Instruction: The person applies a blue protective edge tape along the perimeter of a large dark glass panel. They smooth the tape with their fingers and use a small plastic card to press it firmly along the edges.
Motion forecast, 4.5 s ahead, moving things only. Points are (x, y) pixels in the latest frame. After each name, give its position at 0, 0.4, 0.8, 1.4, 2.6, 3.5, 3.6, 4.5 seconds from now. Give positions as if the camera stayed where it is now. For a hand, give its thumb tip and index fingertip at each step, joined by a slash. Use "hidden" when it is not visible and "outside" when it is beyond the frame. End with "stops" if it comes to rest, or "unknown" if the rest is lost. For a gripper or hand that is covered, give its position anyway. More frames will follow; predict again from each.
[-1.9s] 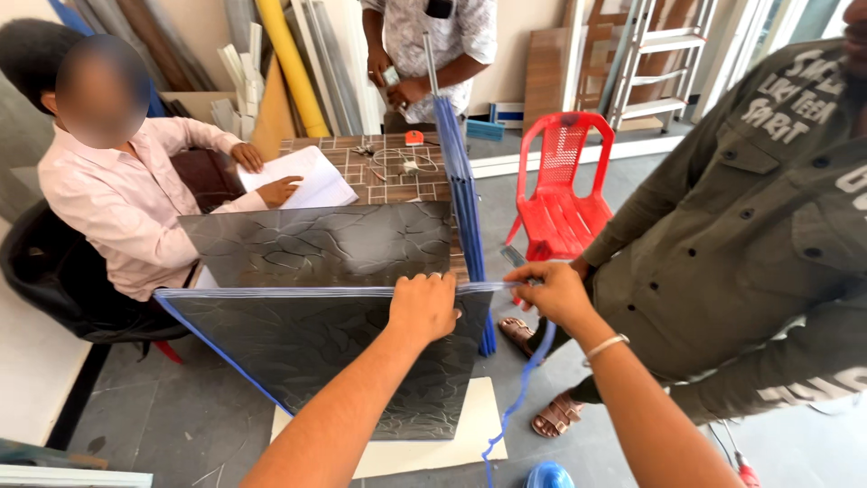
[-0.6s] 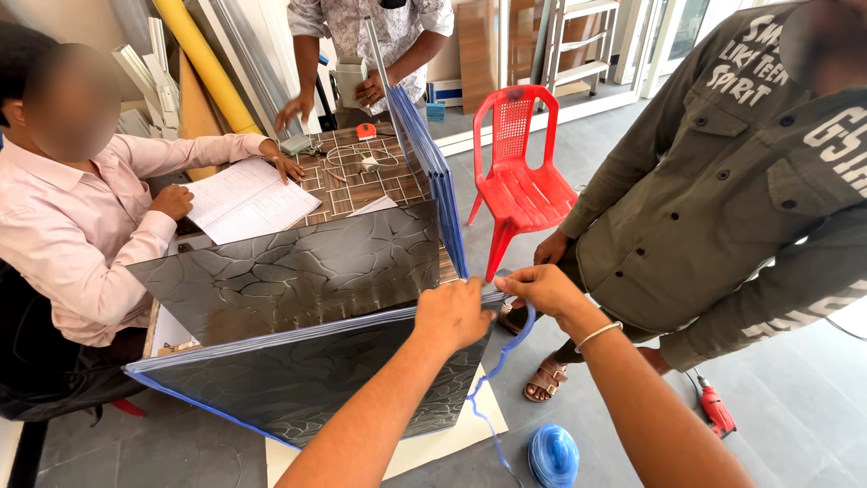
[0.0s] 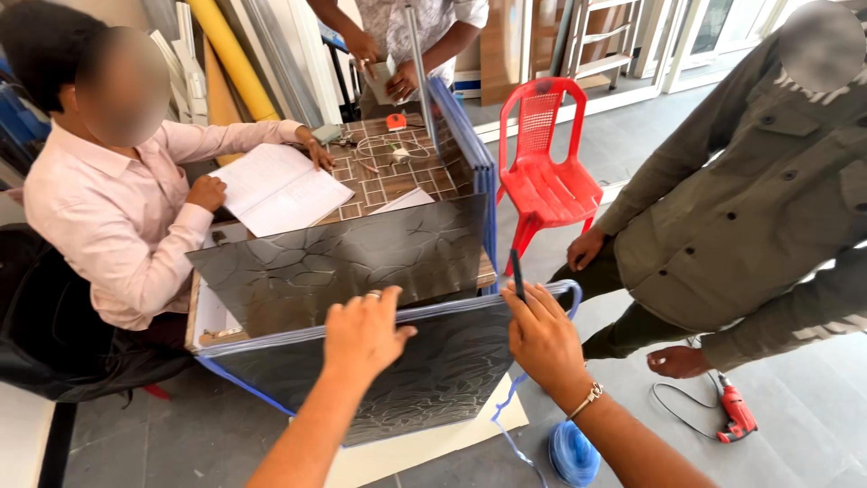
large dark glass panel with blue edging: (400, 363) (397, 369) (393, 373) (342, 385) (389, 362) (379, 357) (374, 356) (361, 365)
blue edge tape strip: (519, 381) (519, 381) (519, 381) (519, 381) (561, 347) (572, 281) (569, 283) (529, 367)
small dark plastic card: (518, 274) (450, 278) (431, 287) (359, 297) hidden (539, 296) (540, 293) (534, 279)
left hand: (412, 334)/(391, 290) (411, 330)/(393, 299) (383, 336)/(362, 279) (338, 348)/(317, 317) (531, 285)/(526, 274) (528, 287)/(526, 279) stops
right hand: (515, 316)/(504, 290) (451, 322)/(443, 293) (433, 332)/(421, 294) (368, 353)/(353, 304) (599, 289)/(594, 266) (543, 324)/(548, 311) (542, 320)/(547, 314) (539, 310)/(549, 311)

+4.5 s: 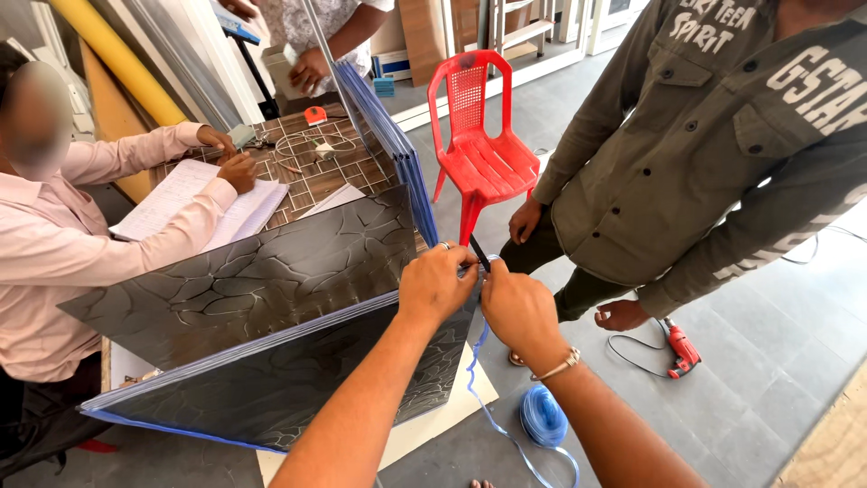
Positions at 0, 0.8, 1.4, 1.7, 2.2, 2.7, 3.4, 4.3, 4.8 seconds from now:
blue edge tape strip: (478, 346) (476, 355) (482, 353) (489, 331) (515, 340) (483, 314) (479, 336) (475, 343) (493, 345)
small dark plastic card: (480, 255) (480, 258) (490, 270) (502, 233) (502, 208) (487, 266) (486, 270) (468, 245) (475, 253)
right hand: (488, 284)/(499, 284) (489, 283)/(499, 283) (498, 300)/(509, 300) (510, 255)/(506, 253) (506, 235)/(505, 232) (495, 297)/(495, 258) (493, 293)/(488, 253) (488, 281)/(481, 244) (487, 275)/(479, 247)

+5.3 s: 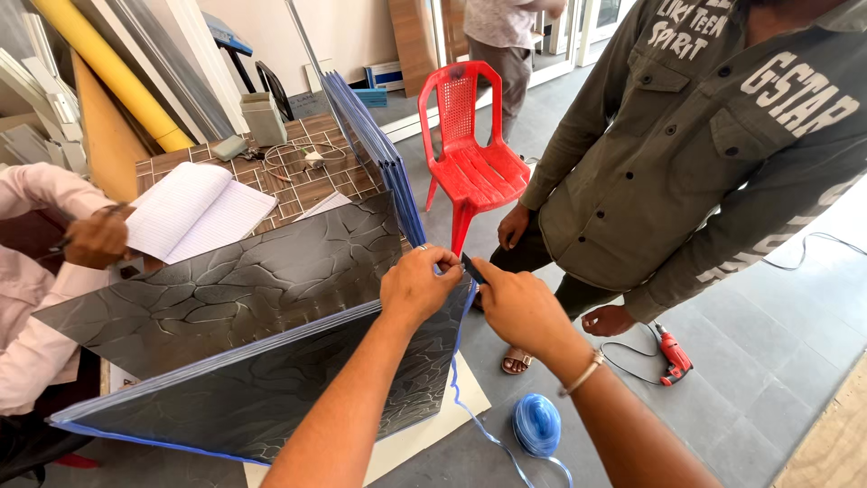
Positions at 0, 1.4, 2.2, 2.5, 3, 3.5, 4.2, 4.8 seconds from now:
large dark glass panel with blue edging: (293, 385) (311, 391) (300, 385) (293, 388) (291, 389) (301, 386) (314, 389) (313, 396)
blue edge tape strip: (457, 352) (497, 341) (467, 340) (475, 383) (460, 347) (477, 336) (510, 341) (477, 350)
small dark plastic card: (473, 268) (468, 239) (473, 270) (464, 262) (484, 244) (472, 252) (481, 242) (487, 270)
left hand: (458, 266)/(454, 262) (451, 275)/(447, 273) (458, 272)/(454, 266) (459, 275)/(455, 267) (455, 269)/(452, 264) (462, 283)/(458, 259) (443, 305)/(450, 261) (448, 299)/(446, 261)
right hand: (479, 281)/(470, 255) (473, 275)/(469, 263) (480, 295)/(482, 258) (467, 291)/(472, 255) (502, 274)/(484, 244) (479, 273)/(479, 265) (497, 267)/(490, 259) (483, 293)/(482, 273)

